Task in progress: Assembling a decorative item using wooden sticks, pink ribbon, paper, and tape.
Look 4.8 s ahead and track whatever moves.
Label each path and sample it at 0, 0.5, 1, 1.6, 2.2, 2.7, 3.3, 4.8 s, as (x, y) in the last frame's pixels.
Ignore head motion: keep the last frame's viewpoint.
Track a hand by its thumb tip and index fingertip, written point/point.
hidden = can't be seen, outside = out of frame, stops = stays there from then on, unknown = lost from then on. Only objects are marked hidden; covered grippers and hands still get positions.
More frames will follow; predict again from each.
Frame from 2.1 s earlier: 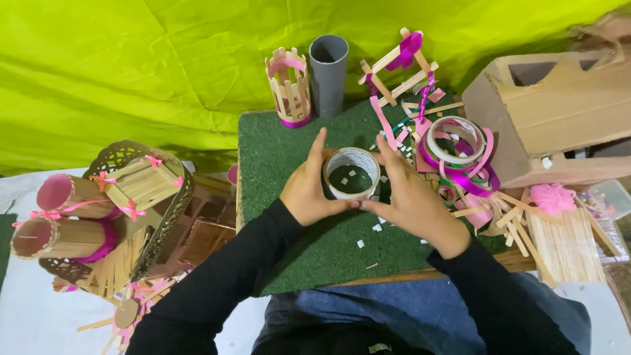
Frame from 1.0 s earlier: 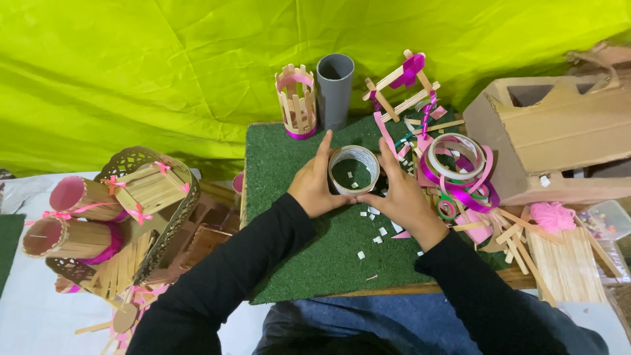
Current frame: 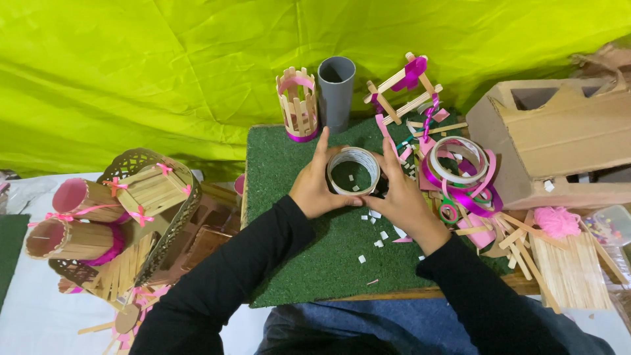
wide white tape roll: (353, 173) (352, 173) (353, 176) (353, 174) (417, 138) (457, 145) stops
torn cardboard sheet: (566, 126) (566, 126) (566, 126) (566, 126) (566, 126) (566, 126) (566, 126) outside
left hand: (361, 206)/(322, 126) (359, 206)/(322, 128) (360, 209)/(324, 128) (359, 205)/(322, 128) (351, 194)/(328, 136) (340, 185)/(339, 182) (335, 179)/(331, 180) (336, 181)/(334, 182)
right hand: (354, 200)/(387, 135) (358, 202)/(384, 138) (352, 207)/(367, 148) (355, 200)/(376, 136) (399, 169)/(424, 151) (434, 160)/(472, 148) (449, 154)/(475, 142) outside

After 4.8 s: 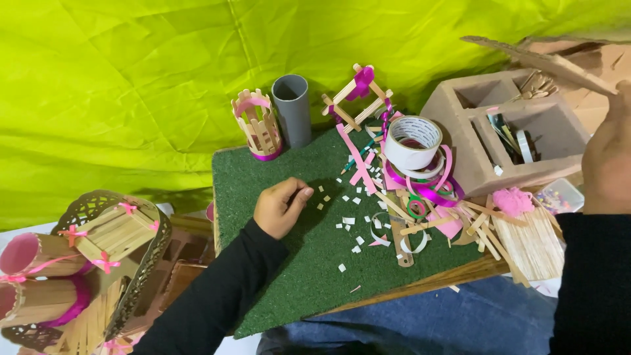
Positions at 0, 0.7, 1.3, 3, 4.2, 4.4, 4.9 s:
torn cardboard sheet: (547, 64) (488, 126) (479, 135) stops
bundle of wooden craft sticks: (535, 86) (535, 86) (533, 81) (472, 109) (281, 196) (292, 196) (282, 181)
long pink paper strip: (356, 158) (356, 158) (356, 158) (356, 158) (332, 147) (328, 163) (328, 163)
left hand: (307, 193)/(305, 195) (308, 194)/(306, 195) (308, 194)/(306, 194) (309, 189)/(309, 193) (288, 177)/(290, 167) (298, 179)/(299, 169) (295, 192)/(277, 161)
right hand: (613, 99)/(616, 87) (502, 144)/(510, 152) (550, 78)/(552, 60) (511, 139)/(513, 130) (364, 170)/(365, 173) (345, 176)/(341, 175) (315, 196)/(324, 194)

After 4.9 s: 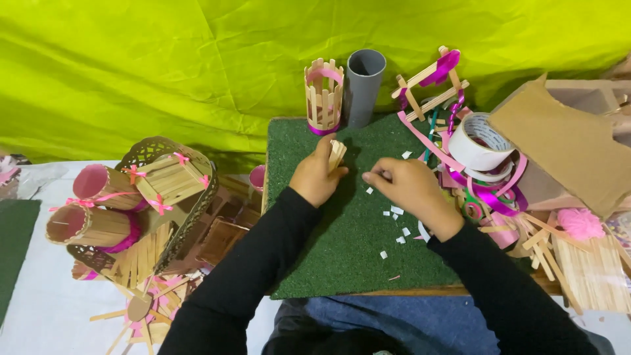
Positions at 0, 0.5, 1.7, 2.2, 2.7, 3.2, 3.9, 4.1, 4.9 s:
bundle of wooden craft sticks: (335, 158) (334, 161) (318, 155) (314, 155) (313, 157) (300, 173) stops
single wooden craft stick: hidden hidden hidden hidden hidden (360, 192) (346, 204) stops
curled white tape strip: (424, 232) (424, 232) (424, 232) (424, 232) (424, 232) (424, 232) (424, 232) (424, 232) (437, 234)
left hand: (346, 171)/(333, 136) (330, 179)/(331, 137) (318, 174)/(310, 158) (305, 159)/(301, 154) (301, 161)/(303, 155) (353, 199)/(363, 177) (347, 215)/(346, 193) (348, 220)/(347, 195) (353, 238)/(347, 189)
right hand: (368, 179)/(376, 178) (375, 211)/(368, 196) (432, 199)/(428, 188) (456, 207)/(452, 194) (463, 216)/(462, 203) (453, 217)/(451, 202) (384, 240)/(376, 224) (380, 241)/(372, 223) (438, 223)/(438, 219)

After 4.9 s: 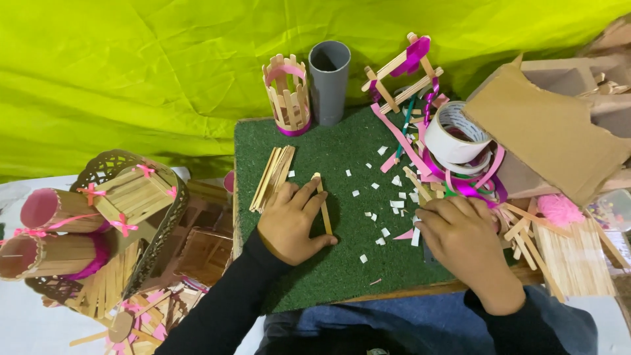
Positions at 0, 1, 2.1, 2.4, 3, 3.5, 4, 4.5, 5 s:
curled white tape strip: (417, 233) (468, 240) (483, 110) (474, 114) (483, 149) stops
right hand: (419, 220)/(418, 215) (475, 200)/(485, 188) (523, 107)/(518, 104) (493, 136)/(488, 127) (458, 206)/(456, 199) (466, 211)/(473, 205) (467, 216)/(470, 203) (423, 226)/(423, 220) (457, 229)/(459, 221)

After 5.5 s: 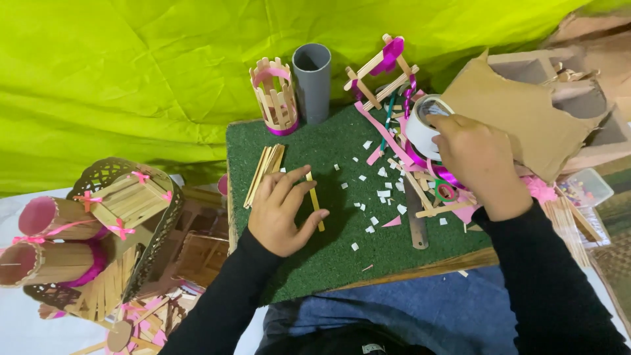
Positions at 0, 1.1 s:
wide white tape roll: (427, 126) (405, 129)
left hand: (324, 210)/(313, 184) (346, 209)/(344, 187)
right hand: (441, 139)/(435, 118) (475, 155)/(474, 142)

